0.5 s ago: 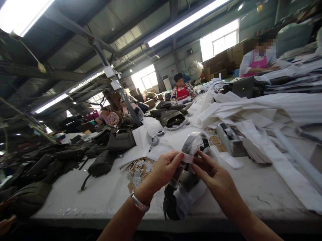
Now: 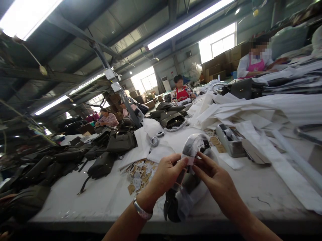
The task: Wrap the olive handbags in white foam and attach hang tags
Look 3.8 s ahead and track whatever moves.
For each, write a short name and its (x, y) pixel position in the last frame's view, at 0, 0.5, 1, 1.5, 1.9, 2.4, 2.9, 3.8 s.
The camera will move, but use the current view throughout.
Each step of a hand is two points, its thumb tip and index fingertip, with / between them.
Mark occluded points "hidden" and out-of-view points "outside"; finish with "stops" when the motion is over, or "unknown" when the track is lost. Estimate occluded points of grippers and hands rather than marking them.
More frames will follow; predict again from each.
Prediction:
hang tag with string: hidden hidden (177, 169) (215, 194) (212, 179) (198, 184) (194, 184) (170, 189)
left hand: (190, 158)/(192, 165) (185, 157)/(191, 152) (179, 139)/(180, 125) (189, 153)/(188, 140) (198, 166)/(199, 167) (181, 177)/(183, 177) (181, 180)/(181, 182) (163, 187)/(170, 176)
right hand: (193, 164)/(194, 150) (198, 163)/(197, 152) (185, 173)/(184, 158) (199, 165)/(195, 165) (207, 164)/(204, 166) (194, 181)/(193, 184) (190, 180)/(188, 177) (181, 195)/(174, 191)

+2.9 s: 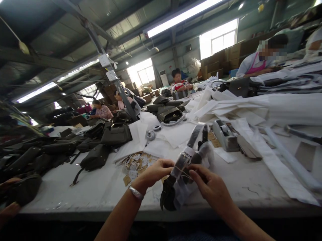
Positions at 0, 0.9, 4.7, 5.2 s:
olive handbag with wrapped handle: (182, 181) (182, 181) (186, 113) (198, 178)
hang tag with string: (193, 175) (170, 181) hidden hidden
left hand: (180, 172)/(180, 174) (163, 178)/(170, 168) (178, 132)/(177, 132) unknown
right hand: (190, 172)/(187, 169) (181, 186)/(174, 182) (163, 71)/(162, 74) (171, 126)/(173, 121)

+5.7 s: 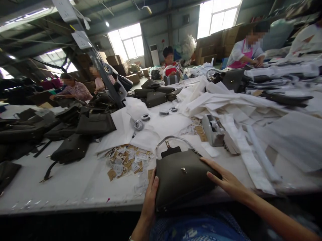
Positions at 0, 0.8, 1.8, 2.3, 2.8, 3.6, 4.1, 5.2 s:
olive handbag with wrapped handle: (184, 177) (189, 175) (188, 170) stops
wide white foam sheet: (294, 141) (294, 141) (294, 141) (304, 153) (221, 148) (191, 169) (186, 170) (190, 166)
left hand: (154, 177)/(155, 168) (189, 204)/(192, 183) unknown
right hand: (208, 172)/(202, 158) (206, 196)/(195, 176) (178, 131)/(177, 121) (313, 162)/(318, 175) (225, 159)/(219, 157) (183, 157)/(199, 165) (194, 186)/(182, 167) (196, 181)/(186, 165)

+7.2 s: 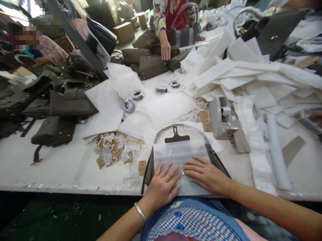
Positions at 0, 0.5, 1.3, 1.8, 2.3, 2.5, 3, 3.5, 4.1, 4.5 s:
wide white foam sheet: (183, 167) (180, 162) (180, 160) (181, 161) (182, 166) (184, 164) (188, 173) (189, 177) (190, 182) (190, 182)
left hand: (179, 186)/(183, 175) (174, 172)/(178, 167) (177, 164)/(171, 152) (176, 163)/(171, 156) (176, 159)/(170, 153) (178, 162)/(181, 156) (185, 190)/(186, 166) unknown
right hand: (190, 179)/(183, 172) (190, 173)/(182, 162) (189, 160)/(187, 152) (190, 160)/(191, 157) (186, 157)/(192, 155) (186, 157)/(192, 154) (189, 163)/(186, 151) (183, 145)/(180, 136) (191, 172)/(181, 170) (192, 174)/(181, 169)

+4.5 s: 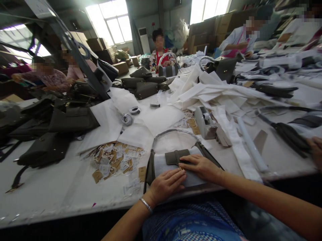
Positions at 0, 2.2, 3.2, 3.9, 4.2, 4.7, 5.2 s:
folded white foam strip: hidden (215, 115) (175, 170) (178, 170) stops
white foam roll: hidden hidden hidden hidden hidden (258, 211) (296, 236)
left hand: (182, 189)/(187, 177) (181, 184)/(185, 177) (184, 192)/(191, 184) (180, 181)/(187, 171) (182, 182)/(189, 172) (183, 183)/(190, 172) (176, 181)/(188, 171)
right hand: (189, 169)/(179, 165) (225, 120)/(223, 119) (198, 174)/(186, 172) (235, 173)/(227, 164) (296, 214)/(291, 211) (257, 213)/(257, 211) outside/(297, 195)

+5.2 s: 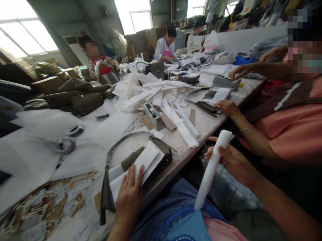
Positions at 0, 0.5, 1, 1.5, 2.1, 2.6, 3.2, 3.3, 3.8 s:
olive handbag with wrapped handle: (137, 173) (139, 172) (138, 172) (138, 171) (138, 171) (136, 174) (129, 174) (130, 174) (130, 171)
folded white foam strip: (135, 171) (136, 166) (137, 167) (135, 171) (136, 172) (132, 173) (123, 174) stops
white foam roll: (212, 170) (159, 195) (143, 183) hidden hidden hidden hidden hidden hidden
left hand: (138, 184)/(143, 168) (130, 186)/(140, 163) (141, 189)/(140, 164) (143, 180)/(145, 164) (144, 177)/(148, 163) (138, 180)/(143, 165) (135, 180)/(130, 167) (134, 180)/(131, 167) (133, 181)/(133, 166)
right hand: (216, 149)/(208, 143) (172, 183)/(162, 180) (157, 177)/(149, 177) (158, 164)/(148, 162) (175, 159)/(173, 149) (166, 159)/(160, 156) (158, 161)/(152, 155) (169, 150)/(164, 147) (182, 129)/(180, 130)

